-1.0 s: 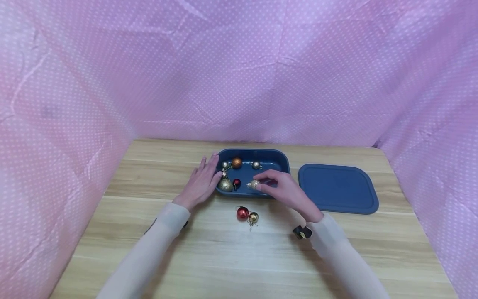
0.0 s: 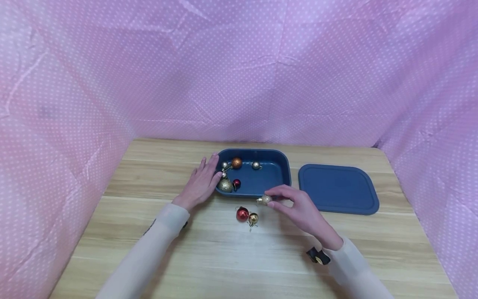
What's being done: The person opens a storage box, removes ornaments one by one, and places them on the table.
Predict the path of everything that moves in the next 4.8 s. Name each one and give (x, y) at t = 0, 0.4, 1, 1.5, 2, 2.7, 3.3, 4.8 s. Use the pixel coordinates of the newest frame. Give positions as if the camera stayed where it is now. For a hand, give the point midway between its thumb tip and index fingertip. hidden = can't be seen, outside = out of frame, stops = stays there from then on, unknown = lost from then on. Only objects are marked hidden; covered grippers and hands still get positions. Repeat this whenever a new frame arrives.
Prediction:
glittery gold ball ornament: (266, 200) (270, 211) (272, 217) (270, 216) stops
right hand: (265, 201) (269, 212) (272, 218) (269, 218) (266, 217) (266, 217) (277, 198) (282, 176)

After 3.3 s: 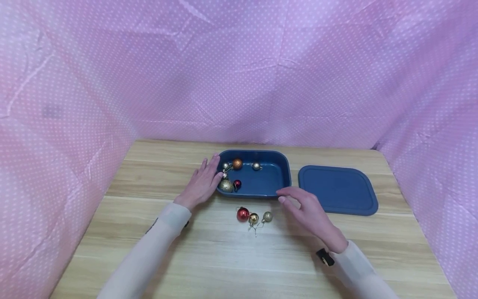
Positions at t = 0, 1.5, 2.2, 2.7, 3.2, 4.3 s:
right hand: (278, 197) (282, 176) stops

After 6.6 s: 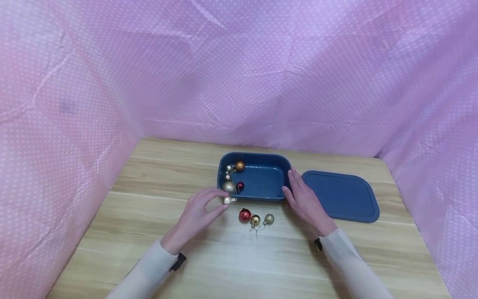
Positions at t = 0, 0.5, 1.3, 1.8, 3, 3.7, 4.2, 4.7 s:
matte pale gold ball ornament: (227, 200) (222, 206) (226, 206) (228, 210) stops
left hand: (226, 203) (221, 208) (226, 210) (228, 214) (226, 215) (224, 205) (228, 180) (236, 165)

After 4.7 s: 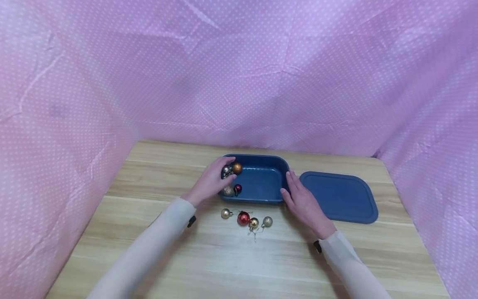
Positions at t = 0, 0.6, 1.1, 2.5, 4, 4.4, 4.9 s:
orange ball ornament: (237, 168) (237, 168) (237, 168) (242, 172) (225, 173) (217, 187) (206, 203)
left hand: (233, 167) (239, 163) (241, 165) (243, 173) (221, 175) (213, 190) (201, 207)

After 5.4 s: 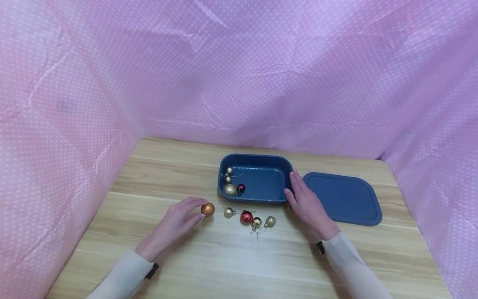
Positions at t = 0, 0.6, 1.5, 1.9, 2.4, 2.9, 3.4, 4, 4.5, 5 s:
orange ball ornament: (208, 209) (214, 210) (216, 214) stops
left hand: (204, 212) (210, 212) (212, 213) (207, 203) (207, 174) (220, 168) stops

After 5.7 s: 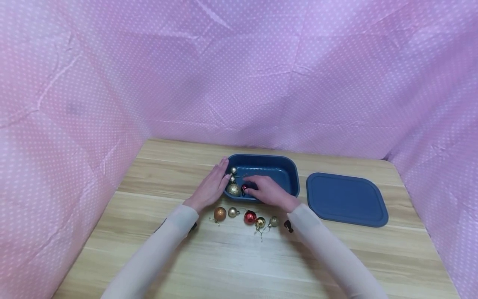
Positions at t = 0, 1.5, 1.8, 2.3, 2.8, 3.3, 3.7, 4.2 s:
small red ball ornament: (245, 189) (247, 186) (249, 183) (256, 180) (263, 180) (274, 184) (281, 189) (288, 198)
right hand: (241, 186) (242, 185) (245, 182) (255, 180) (262, 182) (272, 185) (280, 191) (286, 199)

